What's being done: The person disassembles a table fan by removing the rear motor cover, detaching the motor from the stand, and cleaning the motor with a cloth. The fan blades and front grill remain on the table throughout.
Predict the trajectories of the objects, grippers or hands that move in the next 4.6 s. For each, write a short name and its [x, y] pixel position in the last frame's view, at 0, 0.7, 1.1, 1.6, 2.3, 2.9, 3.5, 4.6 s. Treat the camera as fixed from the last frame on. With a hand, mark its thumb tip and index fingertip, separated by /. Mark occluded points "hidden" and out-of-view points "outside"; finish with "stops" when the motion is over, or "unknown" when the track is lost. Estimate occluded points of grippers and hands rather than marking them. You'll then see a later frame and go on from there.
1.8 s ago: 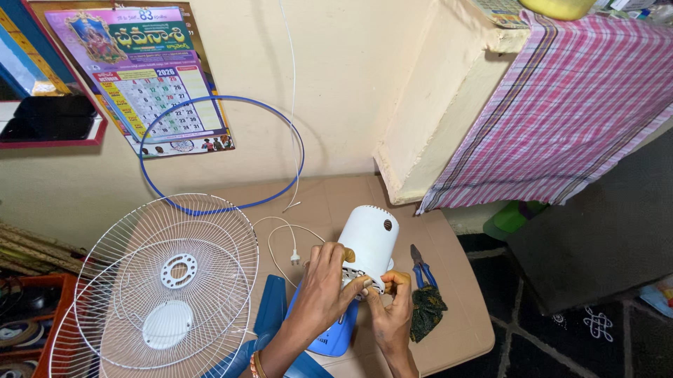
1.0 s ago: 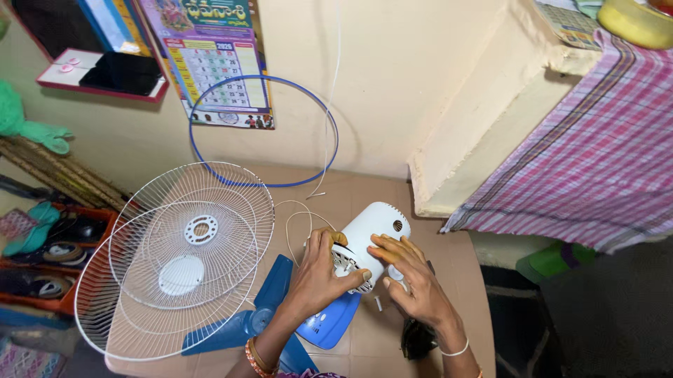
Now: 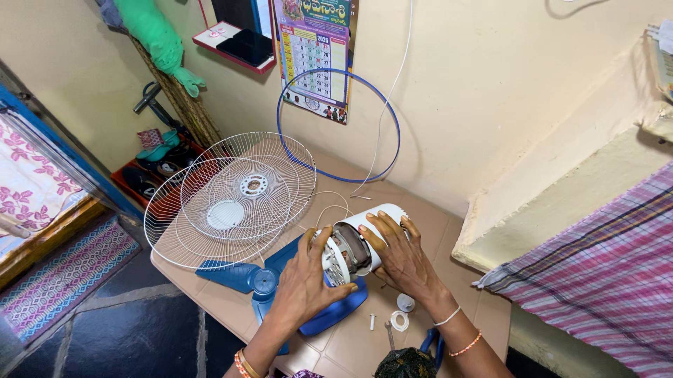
white rear motor cover: [381, 229] [419, 238] [417, 270] [408, 260] [402, 232] [393, 237] [396, 231] [398, 224]
blue table fan body with motor: [336, 290] [348, 273] [348, 256] [334, 243] [333, 241] [334, 243] [332, 247] [362, 250]
left hand: [354, 290]/[326, 226] [341, 290]/[317, 226] [324, 249]/[303, 192] [298, 205]/[284, 160] [297, 205]/[283, 162] [299, 214]/[285, 166] [297, 217]/[284, 171] [266, 233]/[255, 195]
right hand: [377, 270]/[362, 226] [404, 266]/[412, 224] [405, 281]/[439, 254] [394, 271]/[428, 251] [384, 253]/[420, 226] [375, 254]/[418, 225] [383, 245]/[420, 245] [368, 269]/[371, 231]

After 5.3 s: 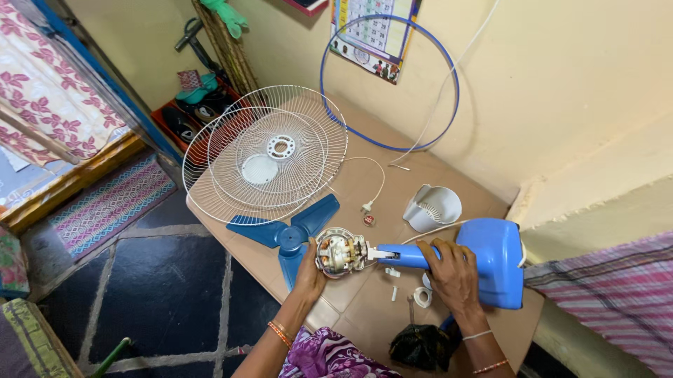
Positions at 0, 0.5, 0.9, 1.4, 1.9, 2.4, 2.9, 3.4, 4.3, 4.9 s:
blue table fan body with motor: [421, 257] [426, 267] [420, 251] [415, 244] [416, 244] [427, 243] [421, 244] [420, 243] [428, 265] [431, 272]
left hand: [312, 240]/[330, 238] [329, 256]/[339, 255] [329, 242]/[332, 235] [349, 225]/[343, 205] [352, 218]/[346, 194] [353, 223]/[348, 202] [351, 223]/[347, 202] [351, 222]/[348, 202] [352, 260]/[350, 233] [347, 282]/[344, 255]
right hand: [432, 264]/[421, 241] [436, 269]/[427, 253] [428, 258]/[422, 237] [422, 253]/[418, 232] [420, 255]/[418, 230] [386, 221]/[384, 207] [362, 214]/[356, 202] [357, 212]/[354, 203] [362, 242]/[356, 231] [362, 253]/[354, 251]

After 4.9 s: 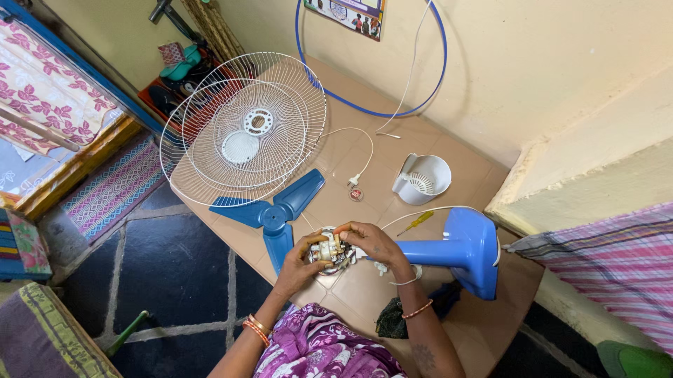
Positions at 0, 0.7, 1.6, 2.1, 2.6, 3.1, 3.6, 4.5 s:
blue table fan body with motor: [416, 252] [416, 249] [420, 244] [415, 246] [415, 241] [424, 250] [394, 244] [358, 246]
left hand: [330, 266]/[326, 239] [331, 264]/[326, 239] [331, 258]/[328, 231] [328, 217]/[326, 201] [328, 221]/[324, 204] [328, 239]/[329, 214] [326, 200]/[351, 169] [364, 190]/[386, 160]
right hand: [343, 236]/[337, 233] [338, 248]/[337, 237] [369, 262]/[368, 227] [376, 257]/[371, 233] [372, 250]/[369, 234] [372, 258]/[372, 234] [357, 230]/[372, 199] [337, 229]/[349, 210]

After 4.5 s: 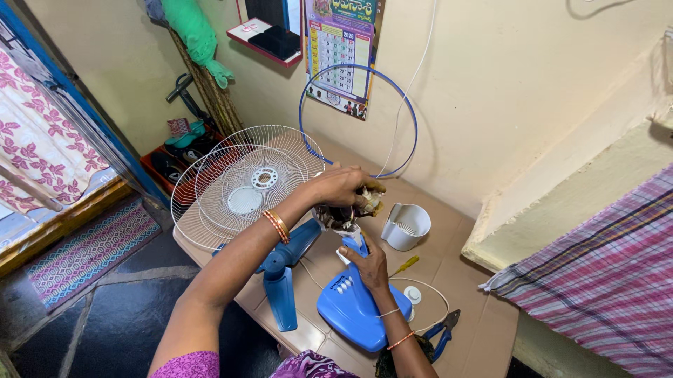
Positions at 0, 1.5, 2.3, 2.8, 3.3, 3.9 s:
blue table fan body with motor: [360, 262] [377, 262] [371, 265] [377, 269] [374, 266] [374, 264]
left hand: [366, 209]/[381, 188] [360, 251]/[337, 224] [387, 258]/[368, 221] [391, 259]/[385, 247] [387, 253]/[384, 240] [385, 258]/[382, 244]
right hand: [341, 250]/[350, 237] [370, 246]/[375, 233] [396, 220]/[403, 196] [388, 231]/[398, 211] [377, 228]/[392, 205] [410, 213]/[416, 193]

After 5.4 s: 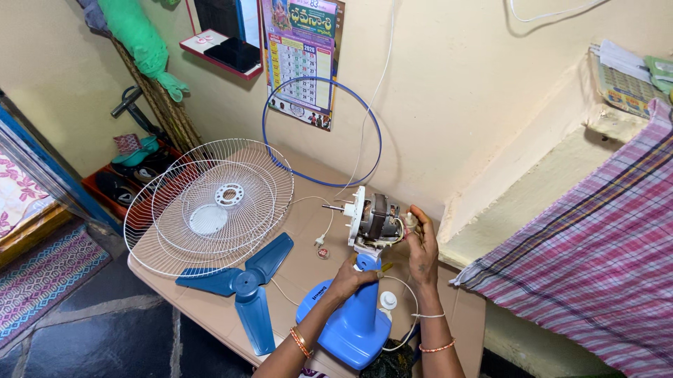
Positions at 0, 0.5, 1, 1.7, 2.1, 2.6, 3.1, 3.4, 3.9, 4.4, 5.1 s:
blue table fan body with motor: [364, 279] [367, 280] [363, 281] [339, 298] [331, 303] [330, 307] [330, 308] [330, 308] [330, 308] [341, 301] [348, 290]
left hand: [379, 274]/[374, 258] [382, 278]/[377, 260] [378, 277]/[371, 261] [344, 300]/[345, 279] [340, 302]/[342, 284] [334, 306]/[338, 291] [334, 303]/[341, 289] [334, 302]/[337, 288] [339, 305]/[341, 283] [349, 308]/[345, 284] [357, 292]/[354, 278]
right hand: [408, 229]/[413, 208] [419, 240]/[421, 220] [396, 255]/[400, 235] [348, 284]/[361, 242] [333, 293]/[343, 255] [332, 298]/[345, 261] [332, 303]/[349, 259] [332, 299]/[349, 258] [324, 301]/[352, 257] [364, 289]/[366, 254] [385, 255]/[386, 229]

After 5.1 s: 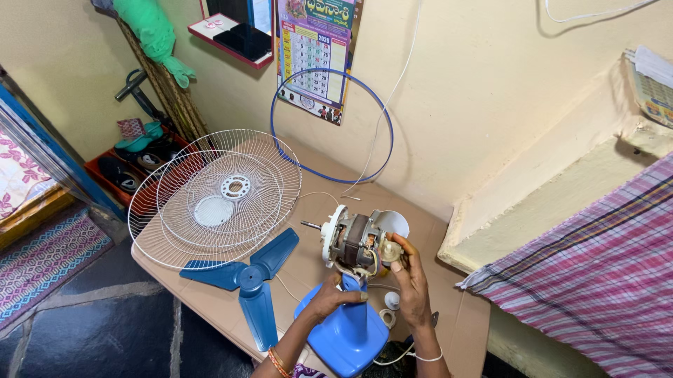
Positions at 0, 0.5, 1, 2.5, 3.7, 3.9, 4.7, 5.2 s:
blue table fan body with motor: [353, 295] [371, 291] [379, 286] [361, 292] [309, 210] [310, 224] [339, 274] [332, 289]
dark green cleaning cloth: [392, 359] [392, 359] [392, 359] [392, 359] [347, 297] [359, 298] [410, 304] [368, 248]
left hand: [361, 297]/[358, 280] [389, 290]/[384, 271] [395, 285]/[394, 266] [370, 292]/[369, 261] [323, 205]/[306, 187] [324, 224]/[311, 204] [362, 269]/[348, 251] [354, 285]/[342, 263]
right hand: [395, 263]/[397, 236] [407, 249]/[421, 226] [427, 245]/[440, 231] [460, 272]/[454, 274] [358, 309]/[341, 293] [334, 290]/[327, 280] [416, 311]/[419, 301] [367, 260]/[364, 239]

